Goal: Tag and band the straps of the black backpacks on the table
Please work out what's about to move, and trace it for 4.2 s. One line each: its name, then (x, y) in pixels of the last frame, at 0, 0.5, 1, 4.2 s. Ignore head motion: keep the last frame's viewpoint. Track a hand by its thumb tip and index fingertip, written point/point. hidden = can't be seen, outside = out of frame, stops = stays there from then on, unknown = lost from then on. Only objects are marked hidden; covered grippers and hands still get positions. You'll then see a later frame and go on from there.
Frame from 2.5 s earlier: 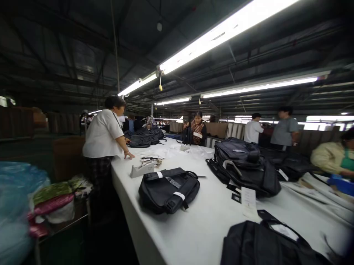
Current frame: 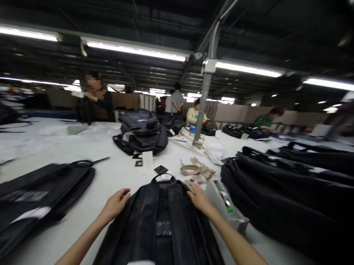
black backpack with white-banded straps: (161, 232) (172, 176) (158, 200) (154, 230)
right hand: (187, 194)/(186, 187) (174, 181)/(180, 180) (180, 183)/(172, 178) (173, 184)/(174, 187)

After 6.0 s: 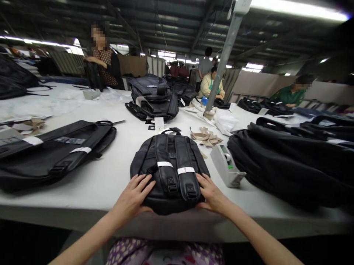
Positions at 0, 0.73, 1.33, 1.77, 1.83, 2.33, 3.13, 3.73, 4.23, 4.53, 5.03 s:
black backpack with white-banded straps: (169, 171) (166, 164) (170, 164) (165, 158) (164, 157) (166, 159) (168, 159) stops
left hand: (151, 207)/(156, 184) (146, 185)/(151, 181) (163, 205)/(169, 194) unknown
right hand: (196, 205)/(190, 184) (173, 192)/(170, 177) (174, 182)/(170, 182) (175, 185)/(174, 185) (175, 186)/(175, 186) (176, 179)/(174, 178) (166, 181)/(161, 176) (172, 179)/(166, 170) (179, 177)/(172, 171) (196, 173)/(187, 170) (200, 178)/(188, 166)

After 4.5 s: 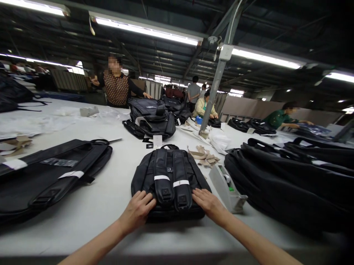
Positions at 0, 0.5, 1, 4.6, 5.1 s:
black backpack with white-banded straps: (170, 183) (171, 182) (174, 177) hidden outside
left hand: (147, 207)/(155, 205) (143, 210)/(157, 201) (159, 196)/(167, 182) unknown
right hand: (201, 200)/(191, 196) (205, 206)/(192, 192) (184, 201)/(184, 185) unknown

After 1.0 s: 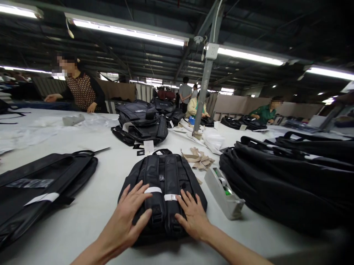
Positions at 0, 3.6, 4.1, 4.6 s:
black backpack with white-banded straps: (163, 191) hidden outside outside

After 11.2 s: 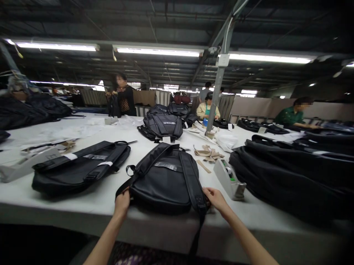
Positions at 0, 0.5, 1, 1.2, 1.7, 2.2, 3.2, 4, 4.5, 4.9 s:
black backpack with loose straps: (163, 177) (166, 178) (166, 176) (166, 180) (168, 176) (172, 176) (170, 174) (169, 171) (164, 160) (153, 160)
left hand: (129, 189)/(132, 190) (159, 215)/(162, 210) (178, 195)/(190, 166) (184, 184)/(205, 156) (171, 156)/(173, 152) (162, 150)/(165, 149) (167, 147)/(173, 148) (174, 137)/(184, 137) (168, 127)/(174, 134) (183, 143)/(190, 149)
right hand: (203, 186)/(203, 189) (198, 195)/(200, 192) (188, 166)/(188, 169) (190, 160)/(187, 163) (192, 185)/(188, 185) (191, 183)/(187, 181) (187, 185)/(179, 185) (196, 149)/(185, 153) (177, 126)/(175, 132) (175, 131)/(174, 133)

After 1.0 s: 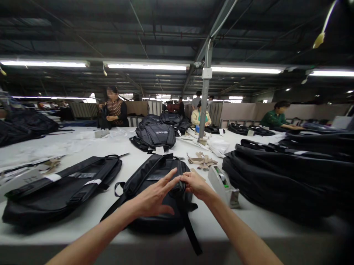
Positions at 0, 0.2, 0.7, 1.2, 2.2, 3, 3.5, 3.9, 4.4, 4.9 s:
black backpack with loose straps: (156, 193) (155, 198) (158, 193) (162, 192) (161, 190) (158, 188) (153, 177) (141, 177) (151, 195) (147, 193)
left hand: (169, 212)/(179, 180) (175, 200)/(193, 168) (160, 172)/(162, 167) (151, 165)/(154, 164) (156, 162)/(162, 162) (162, 152)/(172, 150) (154, 143)/(163, 149) (171, 158)/(178, 162) (176, 183)/(175, 183) (193, 196)/(195, 193)
right hand: (178, 180)/(179, 183) (180, 173)/(177, 177) (184, 200)/(180, 199) (184, 197)/(179, 196) (179, 200)/(172, 200) (185, 162)/(174, 166) (164, 140)/(163, 146) (164, 145)/(163, 147) (178, 154)/(178, 159) (188, 144)/(185, 148)

